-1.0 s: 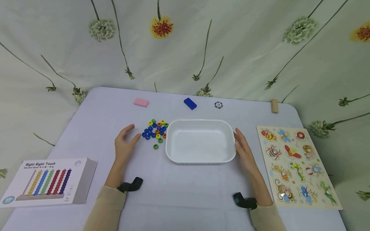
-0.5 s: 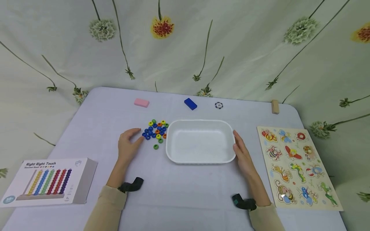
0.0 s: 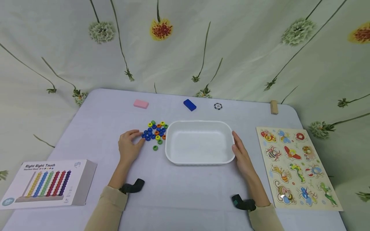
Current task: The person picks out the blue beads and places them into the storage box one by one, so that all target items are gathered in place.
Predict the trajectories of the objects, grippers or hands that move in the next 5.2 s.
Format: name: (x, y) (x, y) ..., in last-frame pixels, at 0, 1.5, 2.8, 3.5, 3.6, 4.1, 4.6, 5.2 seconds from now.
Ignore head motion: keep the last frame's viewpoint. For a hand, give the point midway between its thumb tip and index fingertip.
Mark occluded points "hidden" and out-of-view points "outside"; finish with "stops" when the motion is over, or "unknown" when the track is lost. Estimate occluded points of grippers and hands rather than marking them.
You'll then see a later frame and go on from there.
blue bead: (145, 132) (220, 143) stops
blue bead: (143, 136) (143, 136) (144, 136) (146, 129) (155, 125) (210, 132) (215, 142) (219, 141)
left hand: (136, 135) (213, 141) (136, 133) (141, 128) (150, 125) (203, 132) (208, 143) (199, 133)

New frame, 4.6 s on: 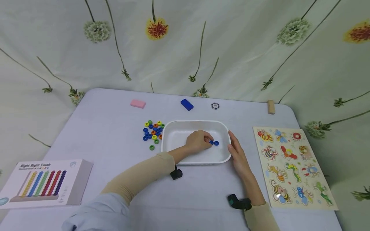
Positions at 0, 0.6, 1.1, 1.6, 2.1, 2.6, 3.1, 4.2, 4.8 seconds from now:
blue bead: (145, 139) (145, 139) (145, 139) (145, 138) (142, 134) (202, 134) (214, 143) stops
left hand: (205, 143) (195, 133) (134, 129) (137, 135) (139, 133) (195, 135) (206, 144) (134, 131) (138, 135)

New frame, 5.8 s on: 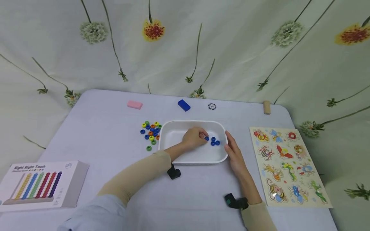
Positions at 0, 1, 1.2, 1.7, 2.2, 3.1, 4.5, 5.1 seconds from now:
blue bead: (143, 132) (143, 132) (143, 132) (142, 132) (156, 122) (208, 142) stops
left hand: (199, 139) (130, 123) (132, 128) (135, 131) (150, 123) (201, 143) (138, 132) (138, 134)

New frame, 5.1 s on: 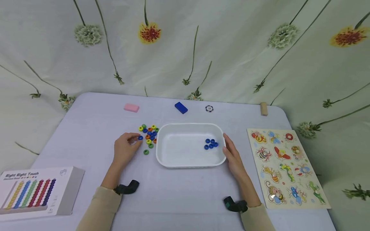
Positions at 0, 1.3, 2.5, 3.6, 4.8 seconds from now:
blue bead: (140, 138) (205, 142) (208, 143) stops
blue bead: (145, 130) (145, 130) (144, 131) (190, 133) (204, 147)
left hand: (135, 137) (196, 140) (138, 130) (185, 134) (140, 128)

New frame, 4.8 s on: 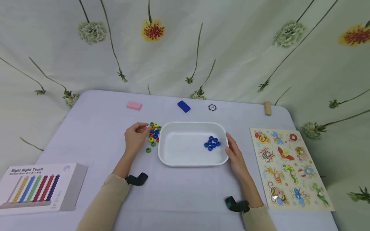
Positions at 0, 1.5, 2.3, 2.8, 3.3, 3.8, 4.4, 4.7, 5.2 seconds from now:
blue bead: (152, 132) (197, 130) (208, 141) stops
blue bead: (155, 136) (155, 136) (155, 136) (155, 136) (155, 136) (155, 136) (162, 120) (191, 126) (205, 141)
left hand: (143, 126) (189, 130) (199, 140) (163, 120) (146, 133) (148, 135) (155, 121) (184, 128) (197, 141)

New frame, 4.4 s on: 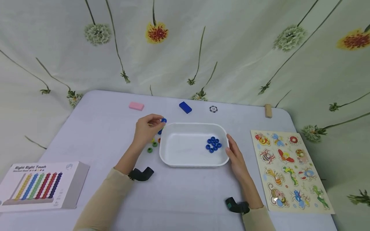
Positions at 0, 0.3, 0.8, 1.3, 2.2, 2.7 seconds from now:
blue bead: (164, 121) (192, 127) (206, 142) stops
left hand: (157, 122) (186, 128) (198, 142) (163, 121) (153, 131) (150, 126)

